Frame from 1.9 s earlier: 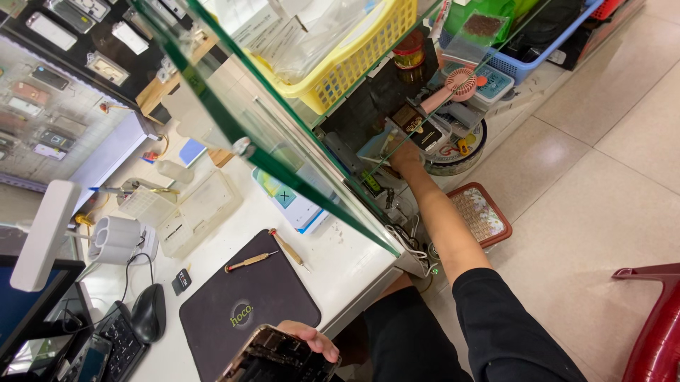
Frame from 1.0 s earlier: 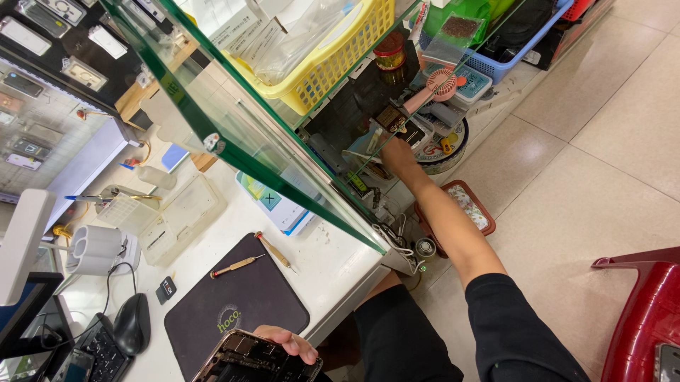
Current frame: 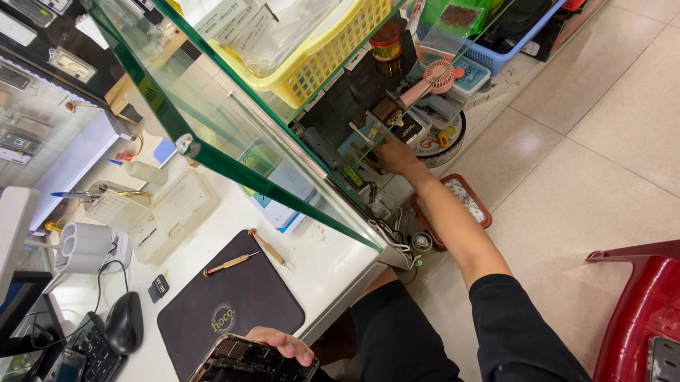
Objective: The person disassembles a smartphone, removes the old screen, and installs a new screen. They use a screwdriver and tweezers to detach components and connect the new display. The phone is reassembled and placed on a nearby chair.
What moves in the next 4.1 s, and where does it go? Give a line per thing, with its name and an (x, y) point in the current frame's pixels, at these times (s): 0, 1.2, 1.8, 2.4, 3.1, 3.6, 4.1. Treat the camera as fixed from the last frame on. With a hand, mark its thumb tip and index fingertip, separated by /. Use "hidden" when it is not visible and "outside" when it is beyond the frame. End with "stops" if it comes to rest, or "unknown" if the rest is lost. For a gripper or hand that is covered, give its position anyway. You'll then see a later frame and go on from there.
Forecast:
opened smartphone body with exposed battery: (251, 369) (248, 370) (252, 369) (247, 370) (380, 363) outside outside
silver precision knife: hidden hidden hidden hidden hidden (418, 169) (378, 346)
left hand: (237, 364)/(275, 332) (239, 362)/(270, 334) (245, 362)/(272, 335) (242, 360)/(269, 334) (376, 379)/(429, 340) outside/(322, 365) outside/(164, 350)
right hand: (382, 163)/(373, 151) (386, 148)/(382, 144) (379, 155)/(387, 158) (389, 164)/(391, 161) (388, 160)/(394, 158) (417, 166)/(413, 169) (387, 368)/(377, 336)

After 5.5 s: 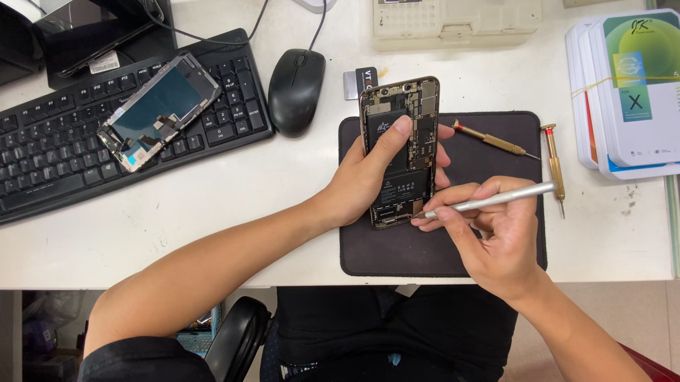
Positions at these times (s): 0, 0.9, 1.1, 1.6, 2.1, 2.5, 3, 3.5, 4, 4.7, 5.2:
silver precision knife: (486, 202) (483, 207) (481, 207) (478, 211) (477, 225) (470, 240) (479, 239) (478, 243) (480, 255) (480, 259) (481, 246)
right hand: (445, 208)/(476, 189) (438, 211)/(459, 195) (436, 212)/(457, 196) (433, 215)/(454, 201) (432, 222)/(456, 209) (420, 226)/(440, 215) (423, 232)/(429, 215) (424, 235)/(424, 215) (422, 237)/(424, 222) stops

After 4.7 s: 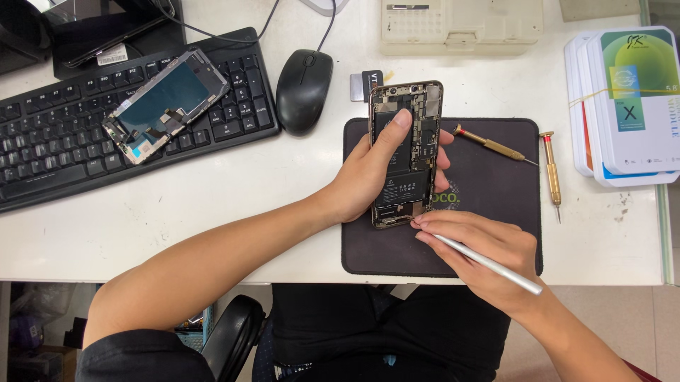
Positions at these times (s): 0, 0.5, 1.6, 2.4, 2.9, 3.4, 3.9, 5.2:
silver precision knife: (479, 258) (481, 245) (476, 241) (476, 258) (476, 253) (478, 253) (479, 250) (475, 233)
left hand: (402, 110)/(448, 140) (403, 111)/(449, 141) (406, 111)/(449, 145) (408, 111)/(453, 145) (408, 112)/(451, 145) (406, 111)/(449, 146) (405, 109)/(449, 145) (398, 106)/(436, 149)

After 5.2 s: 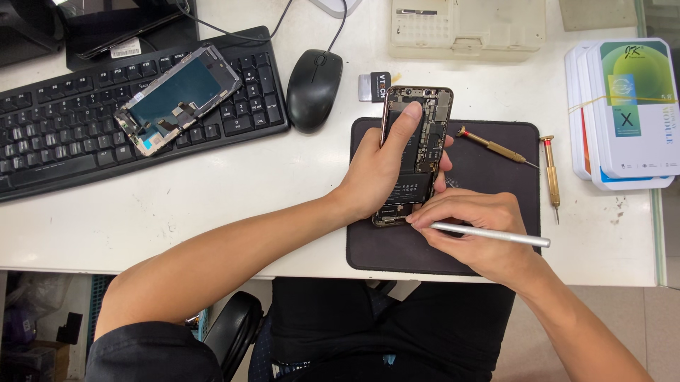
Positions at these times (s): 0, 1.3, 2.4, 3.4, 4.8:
opened smartphone body with exposed battery: (411, 156) (410, 151) (409, 155) (412, 183) (405, 178)
silver precision knife: (480, 232) (482, 237) (479, 224) (551, 249) (508, 210)
left hand: (413, 104)/(445, 149) (404, 99)/(444, 142) (405, 101)/(440, 146) (377, 123)/(450, 178) (358, 124)/(442, 170)
right hand: (419, 228)/(417, 221) (419, 227)/(419, 218) (418, 226)/(418, 219) (507, 205)/(519, 194) (506, 189)/(497, 168)

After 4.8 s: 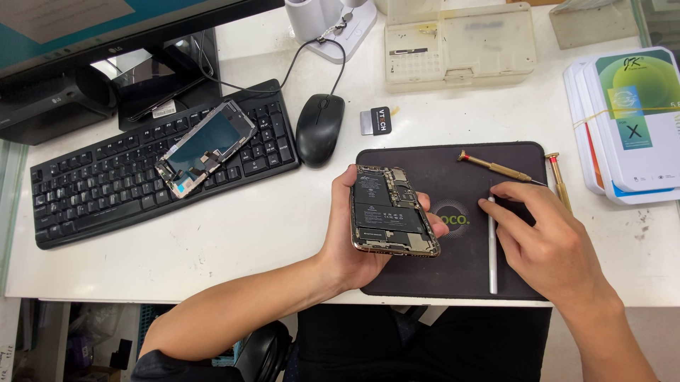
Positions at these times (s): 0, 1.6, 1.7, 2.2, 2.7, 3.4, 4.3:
opened smartphone body with exposed battery: (391, 210) (410, 213) (409, 213) (411, 212) (417, 211) (424, 210) (413, 218)
left hand: (349, 163)/(424, 203) (355, 164)/(452, 189) (355, 164)/(454, 192) (356, 164)/(454, 187) (363, 163)/(457, 180) (374, 163)/(461, 164) (366, 168)/(448, 177)
right hand: (497, 220)/(484, 201) (494, 218)/(483, 199) (494, 218)/(483, 199) (494, 218)/(483, 199) (505, 218)/(490, 197) (528, 215)/(513, 201) (501, 221)/(488, 203)

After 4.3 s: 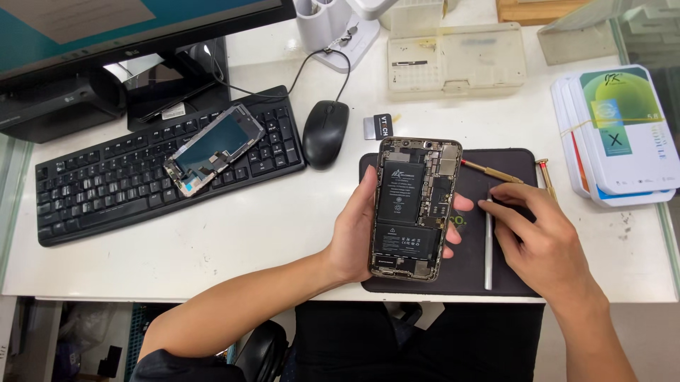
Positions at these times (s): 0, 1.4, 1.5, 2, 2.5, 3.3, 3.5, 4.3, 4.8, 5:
opened smartphone body with exposed battery: (414, 209) (415, 204) (415, 204) (415, 203) (413, 201) (412, 200) (414, 200) (400, 233) (418, 239) (410, 244)
silver precision knife: (489, 239) (489, 239) (489, 239) (489, 239) (489, 239) (489, 239) (489, 239) (499, 221) (465, 117) (444, 108)
left hand: (371, 161)/(448, 171) (372, 157)/(447, 168) (371, 157)/(447, 168) (372, 156)/(446, 168) (371, 156)/(445, 166) (371, 156)/(447, 161) (374, 155)/(450, 161) (417, 214)/(405, 182) (408, 288)/(413, 200) (396, 294)/(385, 210)

